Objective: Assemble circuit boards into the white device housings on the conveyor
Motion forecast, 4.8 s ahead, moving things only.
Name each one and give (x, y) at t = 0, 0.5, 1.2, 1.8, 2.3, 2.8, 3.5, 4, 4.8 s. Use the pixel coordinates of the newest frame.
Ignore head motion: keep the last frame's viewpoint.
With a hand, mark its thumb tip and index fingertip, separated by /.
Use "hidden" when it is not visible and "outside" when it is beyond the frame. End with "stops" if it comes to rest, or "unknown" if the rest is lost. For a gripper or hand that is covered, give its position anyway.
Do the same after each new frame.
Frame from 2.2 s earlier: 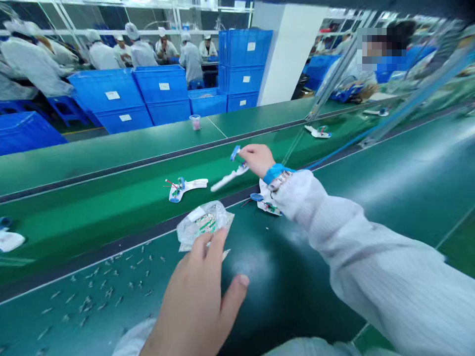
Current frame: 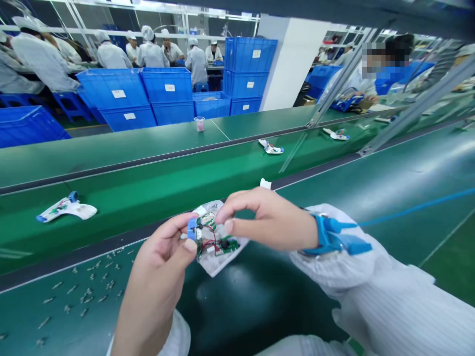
white device housing with circuit board: (217, 247) (218, 245) (205, 229) (217, 231) (213, 240) (228, 267) (231, 288) (223, 276) (229, 254)
left hand: (199, 227)/(198, 213) (208, 230)/(195, 217) (191, 222)/(179, 212) (205, 242)/(190, 222) (201, 236)/(188, 216) (204, 248)/(191, 222) (226, 269)/(204, 225) (224, 265)/(212, 244) (224, 249)/(212, 221)
right hand: (219, 221)/(213, 226) (205, 221)/(215, 235) (209, 214)/(201, 225) (225, 203)/(214, 216) (211, 224)/(230, 248) (223, 235)/(252, 253) (224, 263)/(265, 267) (227, 263)/(255, 272) (222, 237)/(234, 251)

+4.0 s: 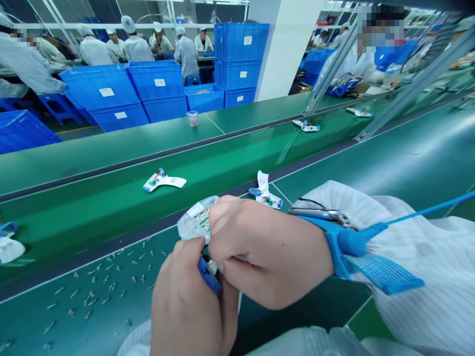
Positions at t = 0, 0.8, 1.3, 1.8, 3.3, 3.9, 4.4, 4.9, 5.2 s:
white device housing with circuit board: (217, 275) (225, 249) (296, 124) stops
white device housing with circuit board: (164, 181) (164, 181) (164, 181) (173, 165) (203, 249) (212, 260) (205, 257) (214, 255) (221, 265)
left hand: (222, 262)/(208, 241) (222, 246)/(208, 217) (230, 259)/(225, 231) (207, 246)/(208, 229) (174, 235)/(173, 221) (206, 237)/(198, 240) (184, 222)/(188, 226) (189, 216)/(204, 208) (197, 217)/(208, 209)
right hand: (223, 260)/(252, 268) (219, 233)/(232, 246) (222, 164)/(225, 160) (202, 178)/(203, 174) (222, 229)/(208, 236) (192, 234)/(207, 242) (202, 223)/(196, 213) (214, 205)/(206, 197) (222, 200)/(212, 180)

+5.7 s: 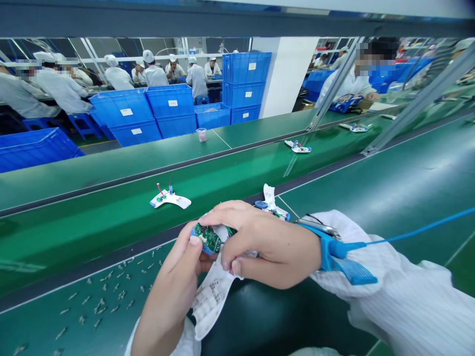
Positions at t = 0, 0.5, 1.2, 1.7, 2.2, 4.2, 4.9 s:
white device housing with circuit board: (219, 272) (234, 263) (214, 255) (214, 269) (218, 273) (262, 158) (262, 158)
white device housing with circuit board: (170, 199) (170, 199) (170, 199) (170, 199) (170, 199) hidden (240, 227)
left hand: (198, 228)/(210, 220) (205, 231)/(215, 227) (192, 238)/(197, 221) (181, 243)/(187, 225) (192, 250)/(191, 227) (203, 246)/(203, 235) (220, 247)/(209, 220)
right hand: (227, 259)/(226, 273) (224, 238)/(230, 251) (200, 228)/(213, 247) (209, 233)/(220, 256) (213, 238)/(231, 256) unknown

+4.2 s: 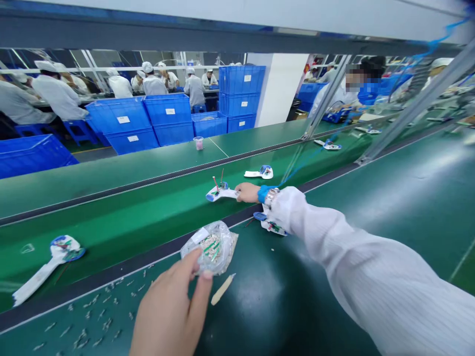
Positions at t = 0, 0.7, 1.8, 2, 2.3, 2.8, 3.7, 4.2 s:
white device housing with circuit board: hidden (240, 251) (210, 272) (223, 295) (227, 286) (211, 285) (247, 299) (244, 307)
left hand: (200, 268)/(201, 252) (218, 274)/(206, 239) (189, 262)/(185, 243) (202, 267)/(200, 247) (214, 271)/(203, 245) (187, 249)/(184, 234) (199, 255)/(197, 238) (211, 284)/(204, 253)

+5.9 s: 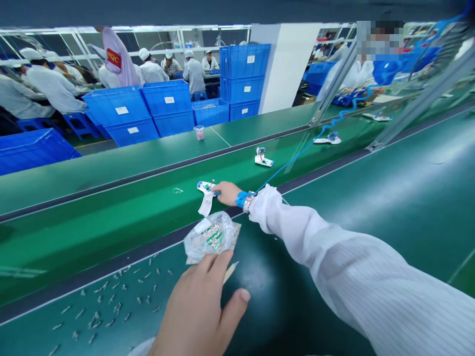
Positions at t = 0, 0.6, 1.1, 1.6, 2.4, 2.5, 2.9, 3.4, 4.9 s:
white device housing with circuit board: (208, 194) (215, 172) (213, 206) (208, 216) (205, 272) (199, 263) (198, 256) (224, 273) hidden
left hand: (235, 284)/(232, 253) (225, 274)/(223, 248) (218, 251)/(206, 228) (213, 248)/(205, 232) (166, 248)/(153, 234) (167, 248)/(148, 233) (187, 253)/(169, 235) (198, 252)/(199, 234) (206, 276)/(213, 249)
right hand: (215, 197)/(215, 192) (206, 172)/(211, 167) (157, 185)/(188, 179) (140, 204)/(184, 200) (220, 231)/(207, 229) (216, 242)/(207, 242) (208, 234)/(212, 254) (224, 239)/(221, 258) (235, 269)/(269, 290)

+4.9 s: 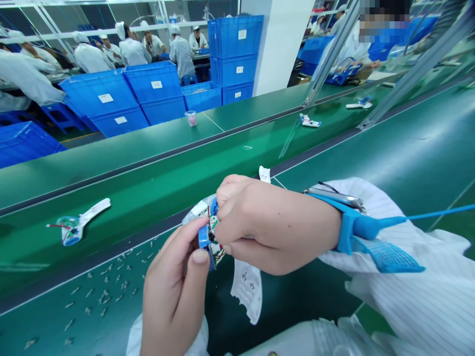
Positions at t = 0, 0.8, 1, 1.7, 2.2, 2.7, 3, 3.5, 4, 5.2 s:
white device housing with circuit board: (237, 267) (227, 258) (228, 252) (235, 224) (250, 139) stops
white device housing with circuit board: (265, 177) (265, 177) (265, 177) (265, 177) (265, 177) (269, 189) (288, 188) (251, 210) (250, 225) (221, 237)
left hand: (203, 242)/(209, 219) (221, 246)/(206, 221) (218, 245)/(204, 222) (227, 238)/(207, 208) (235, 250)/(229, 225) (226, 239)/(224, 223) (215, 229)/(211, 207) (229, 247)/(219, 218) (207, 230)/(206, 207) (197, 220)/(202, 214)
right hand: (230, 234)/(260, 247) (228, 237)/(252, 244) (229, 235)/(249, 244) (223, 205)/(226, 215) (255, 168)/(255, 163) (271, 181)/(263, 181) (255, 218)/(254, 216) (259, 267)/(242, 265) (258, 301)/(239, 292) (221, 231)/(220, 241)

